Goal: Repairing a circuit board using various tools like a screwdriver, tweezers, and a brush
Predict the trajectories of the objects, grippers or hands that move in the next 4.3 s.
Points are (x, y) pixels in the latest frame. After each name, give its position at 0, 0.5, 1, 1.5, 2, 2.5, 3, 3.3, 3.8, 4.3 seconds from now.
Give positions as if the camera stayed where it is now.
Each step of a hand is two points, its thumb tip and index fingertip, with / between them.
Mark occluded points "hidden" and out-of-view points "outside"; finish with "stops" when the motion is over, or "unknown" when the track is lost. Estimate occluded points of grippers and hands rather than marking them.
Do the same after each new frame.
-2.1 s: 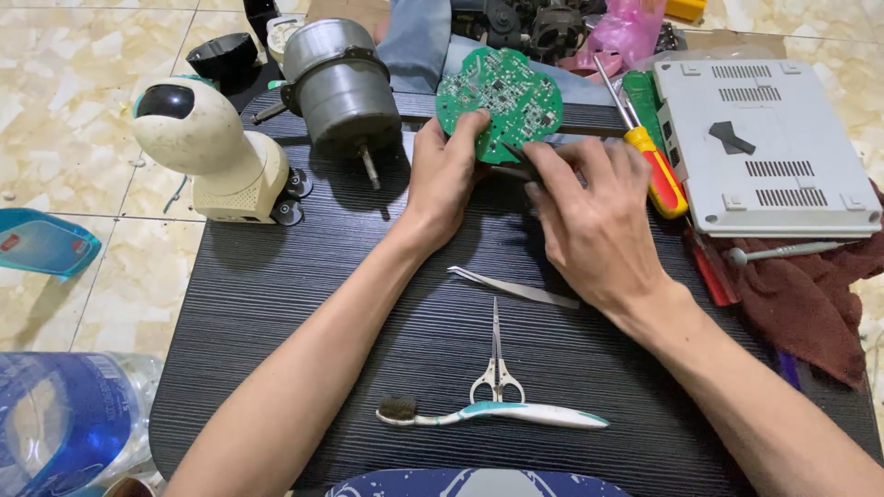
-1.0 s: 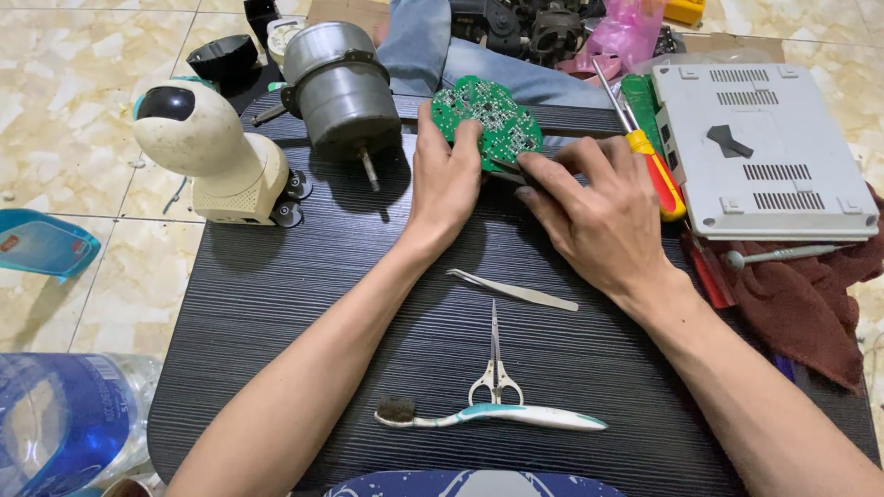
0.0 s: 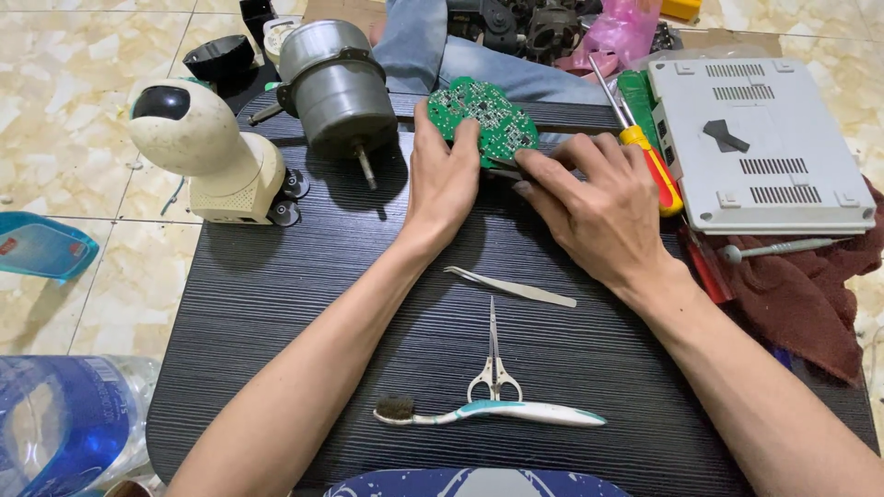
green circuit board: (482, 120) (485, 122) (486, 126) (484, 125) (485, 90) (486, 98) (488, 99) (483, 100) (487, 107) (493, 117)
red-handled needle-nose pliers: (548, 185) (549, 186) (549, 188) (548, 186) (559, 167) (556, 175) (552, 180) stops
left hand: (466, 124)/(452, 100) (469, 124)/(462, 104) (471, 128)/(459, 103) (472, 123)/(451, 103) (473, 112)/(464, 86) (473, 113)/(471, 104) (474, 116)/(470, 108) (473, 110)/(469, 101) (463, 100)/(472, 108) (468, 101)/(476, 110)
right hand: (523, 182)/(522, 152) (523, 186)/(521, 155) (524, 190)/(523, 161) (526, 185)/(527, 156) (542, 176)/(534, 133) (528, 170)/(525, 139) (520, 181)/(519, 151) (538, 184)/(531, 146) (524, 181)/(522, 142) (523, 182)/(519, 149)

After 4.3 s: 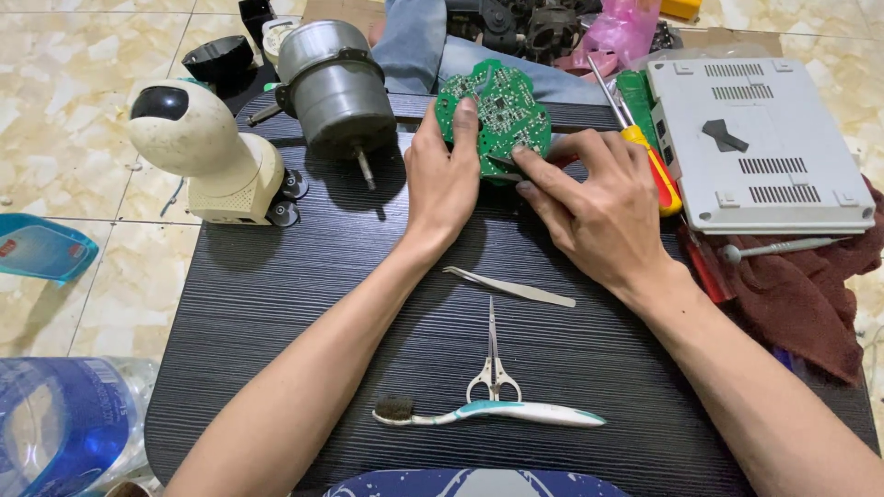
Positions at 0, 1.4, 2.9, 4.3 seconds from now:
left hand: (467, 103)/(475, 112) (467, 106)/(471, 110) (463, 103)/(472, 108) (450, 111)/(446, 107)
right hand: (522, 184)/(518, 151) (525, 192)/(519, 158) (533, 183)/(527, 145) (517, 195)/(543, 176)

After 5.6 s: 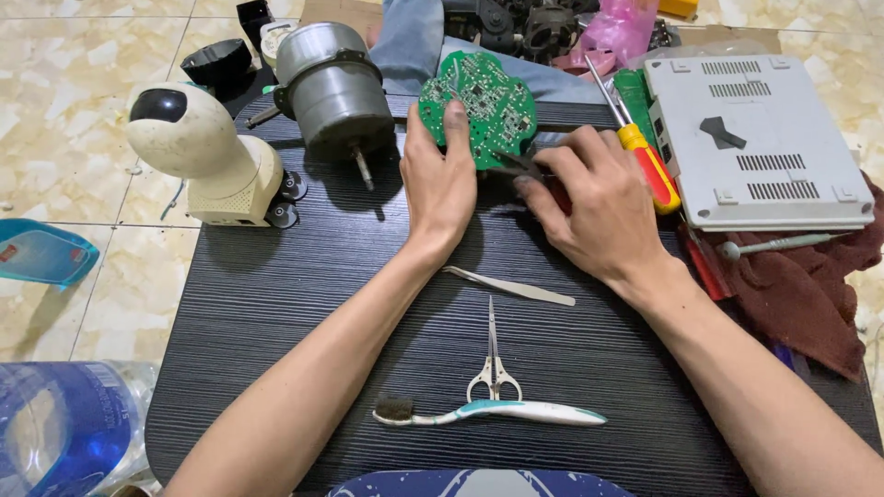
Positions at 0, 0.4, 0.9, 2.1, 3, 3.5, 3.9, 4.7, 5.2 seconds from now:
right hand: (526, 180)/(541, 161) (517, 190)/(535, 171) (515, 188)/(534, 164) (514, 187)/(539, 172) (532, 186)/(528, 144) (522, 182)/(518, 149) (518, 191)/(513, 161) stops

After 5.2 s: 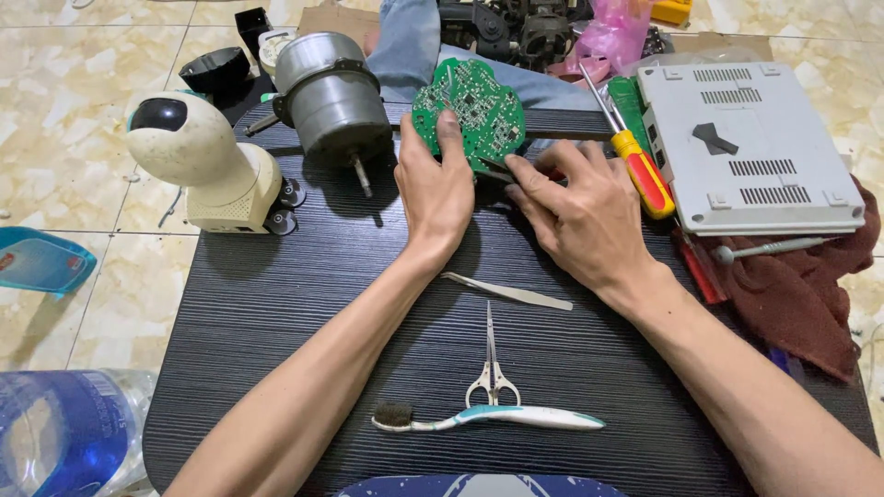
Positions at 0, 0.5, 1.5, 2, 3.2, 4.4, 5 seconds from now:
left hand: (446, 117)/(440, 118) (448, 113)/(438, 109) (448, 107)/(438, 111) (447, 108)/(445, 104) (449, 110)/(441, 103) (449, 107)/(452, 110) (455, 105)/(433, 98)
right hand: (513, 189)/(508, 161) (519, 193)/(517, 156) (529, 190)/(521, 157) (524, 183)/(508, 153) (524, 188)/(508, 161) (524, 181)/(510, 157) (529, 179)/(518, 156)

